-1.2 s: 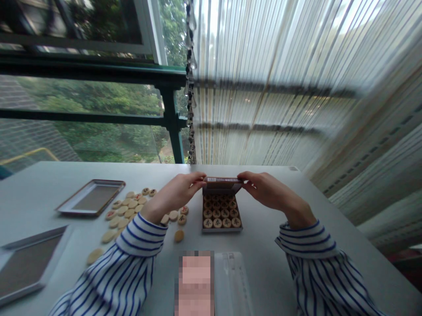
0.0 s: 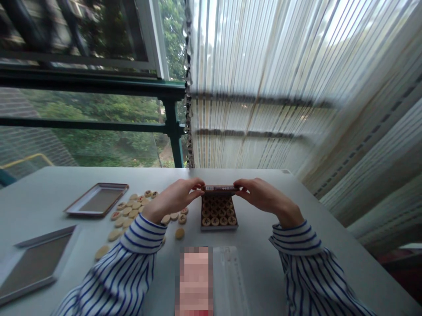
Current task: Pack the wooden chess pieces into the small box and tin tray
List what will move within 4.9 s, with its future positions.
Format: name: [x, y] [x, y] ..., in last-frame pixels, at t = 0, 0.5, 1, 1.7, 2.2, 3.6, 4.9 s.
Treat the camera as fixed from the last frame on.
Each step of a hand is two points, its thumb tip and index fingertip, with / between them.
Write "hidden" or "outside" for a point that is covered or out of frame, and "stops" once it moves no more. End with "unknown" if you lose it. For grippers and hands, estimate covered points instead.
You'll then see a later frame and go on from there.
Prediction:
left hand: [203, 191]/[207, 187] [203, 194]/[206, 190] [202, 201]/[206, 195] [201, 211]/[203, 201] [201, 217]/[204, 207] [201, 226]/[206, 217] [205, 229]/[208, 222]
right hand: [236, 192]/[232, 190] [238, 196]/[233, 190] [239, 202]/[233, 193] [240, 211]/[235, 202] [240, 216]/[234, 206] [241, 225]/[234, 216] [237, 229]/[233, 224]

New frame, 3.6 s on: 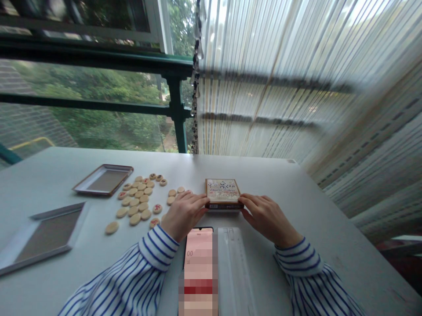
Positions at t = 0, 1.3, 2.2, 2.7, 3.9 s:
left hand: [206, 208]/[211, 201] [209, 211]/[212, 205] [210, 209]/[213, 205] [217, 203]/[214, 200] [220, 201]/[215, 186]
right hand: [245, 209]/[238, 201] [240, 213]/[237, 208] [238, 208]/[234, 202] [231, 207]/[227, 199] [230, 191]/[224, 183]

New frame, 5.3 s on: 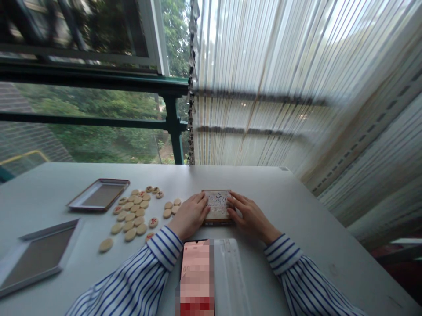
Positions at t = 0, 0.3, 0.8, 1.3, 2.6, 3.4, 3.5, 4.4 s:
left hand: [209, 206]/[210, 197] [209, 207]/[210, 199] [214, 209]/[214, 197] [205, 193]/[206, 194] [206, 194]/[206, 194] [206, 194]/[202, 192] [207, 195]/[201, 192] [210, 200]/[206, 194]

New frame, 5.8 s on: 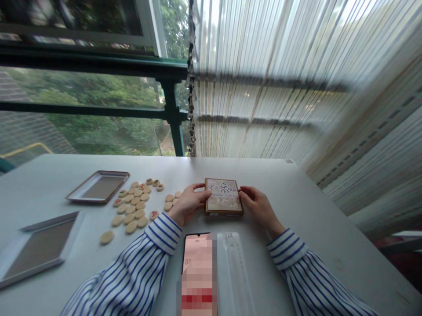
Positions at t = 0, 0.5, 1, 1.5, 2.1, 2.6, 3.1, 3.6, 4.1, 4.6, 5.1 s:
small chess box with printed lid: [223, 196] [226, 195] [227, 194] [230, 194] [238, 192] [256, 190] [266, 188] [272, 186] stops
left hand: [212, 193]/[208, 185] [214, 192]/[210, 185] [214, 191]/[217, 189] [217, 191]/[219, 189] [225, 187]/[226, 187] [242, 186]/[240, 185] [254, 184]/[253, 184] [263, 182]/[261, 182] stops
right hand: [240, 193]/[238, 188] [241, 191]/[240, 188] [243, 190]/[241, 186] [247, 190]/[245, 186] [256, 189]/[254, 185] [272, 186]/[268, 182] [281, 184]/[278, 182] [283, 183]/[283, 181] [286, 182]/[283, 180] stops

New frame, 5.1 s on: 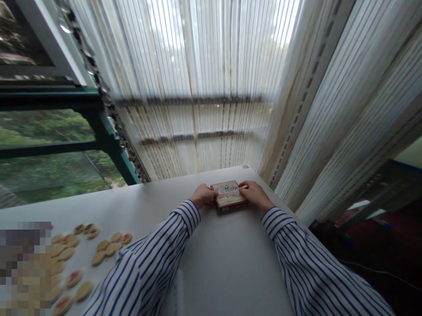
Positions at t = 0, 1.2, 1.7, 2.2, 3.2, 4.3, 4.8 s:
left hand: [219, 196]/[218, 196] [232, 211]/[225, 192] [231, 210]/[225, 191] [231, 211]/[225, 191] [229, 214]/[221, 190] [224, 213]/[220, 193] [224, 212]/[220, 193]
right hand: [241, 189]/[238, 187] [238, 197]/[236, 190] [238, 198]/[237, 189] [231, 193]/[229, 184] [238, 206]/[237, 193] unknown

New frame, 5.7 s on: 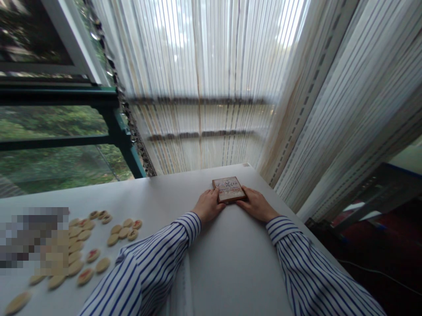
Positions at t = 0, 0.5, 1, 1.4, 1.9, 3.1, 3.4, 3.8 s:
left hand: [224, 205]/[220, 189] [219, 199]/[213, 183] [187, 204]/[187, 195] [152, 219]/[156, 211] [110, 242]/[120, 232] outside outside outside
right hand: [238, 202]/[239, 187] [240, 202]/[242, 185] [228, 210]/[226, 196] [200, 222]/[197, 210] [168, 235]/[165, 226] [95, 251]/[102, 238] [75, 252]/[86, 243] [6, 289]/[32, 288]

